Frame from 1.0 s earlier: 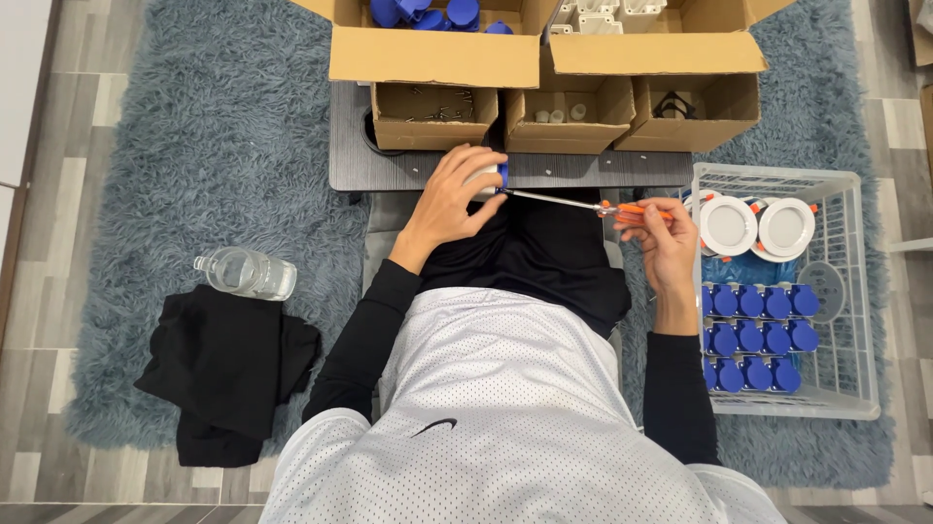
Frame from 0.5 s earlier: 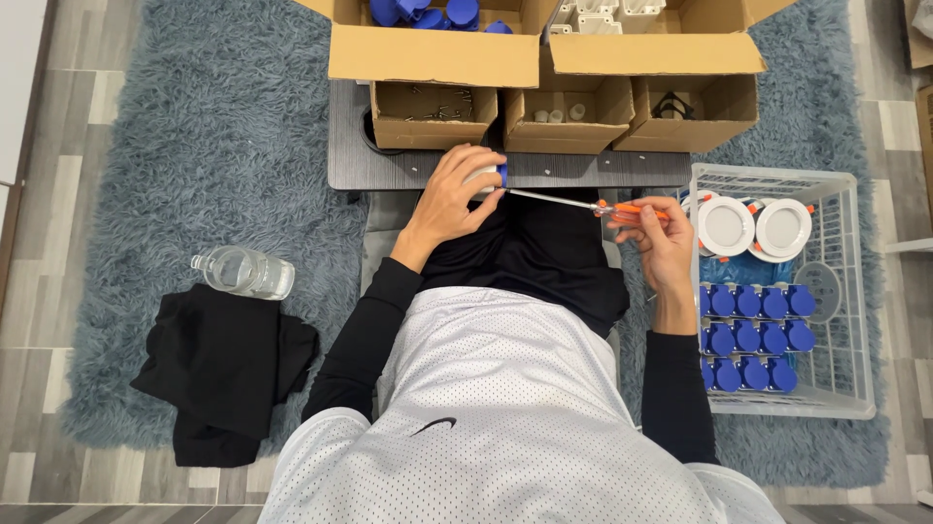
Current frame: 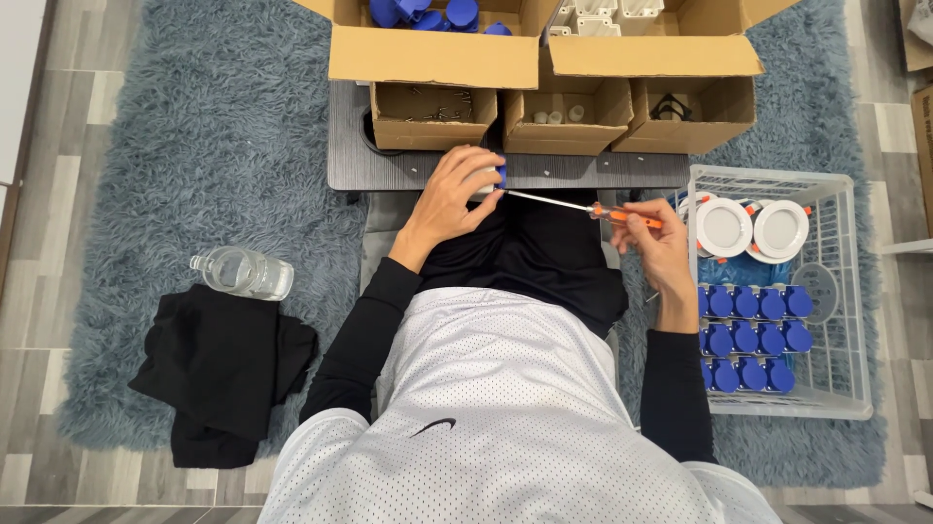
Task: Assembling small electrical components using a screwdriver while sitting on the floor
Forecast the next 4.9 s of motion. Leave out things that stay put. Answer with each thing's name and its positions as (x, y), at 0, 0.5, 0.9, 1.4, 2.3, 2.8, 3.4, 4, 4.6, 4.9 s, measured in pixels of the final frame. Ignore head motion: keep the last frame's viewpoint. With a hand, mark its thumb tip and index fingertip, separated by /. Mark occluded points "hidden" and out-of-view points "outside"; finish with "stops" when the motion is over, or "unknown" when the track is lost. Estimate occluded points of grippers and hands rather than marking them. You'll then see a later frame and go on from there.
orange-handled screwdriver: (592, 210) (585, 215) (586, 211) (584, 209) (587, 210) (583, 216) (593, 205) (566, 249) (528, 258) (528, 258)
right hand: (631, 215)/(627, 202) (631, 206)/(623, 196) (619, 214)/(616, 203) (609, 218)/(619, 199) (623, 215)/(621, 207) (619, 219)/(616, 211) (629, 217)/(629, 206) (598, 243)/(593, 239) (526, 210)/(526, 174) (507, 202)/(504, 156)

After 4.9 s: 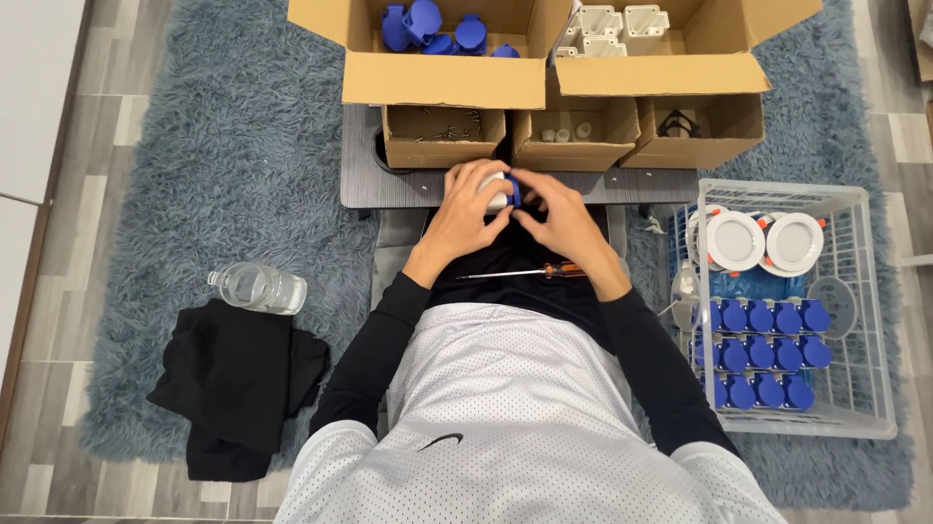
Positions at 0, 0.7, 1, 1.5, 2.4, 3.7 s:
blue hinged socket cover: (513, 191) (498, 158) (467, 97) (465, 89) (496, 190) (509, 219)
white socket housing: (494, 191) (476, 159) (443, 103) (434, 107) (486, 207) (493, 171)
left hand: (509, 207)/(511, 193) (495, 178)/(493, 160) (461, 126)/(457, 112) (451, 127)/(448, 119) (517, 210)/(504, 164) (524, 246)/(517, 212)
right hand: (517, 217)/(514, 172) (501, 181)/(491, 137) (479, 123)/(463, 79) (497, 107)/(466, 79) (505, 217)/(504, 173) (528, 197)/(514, 184)

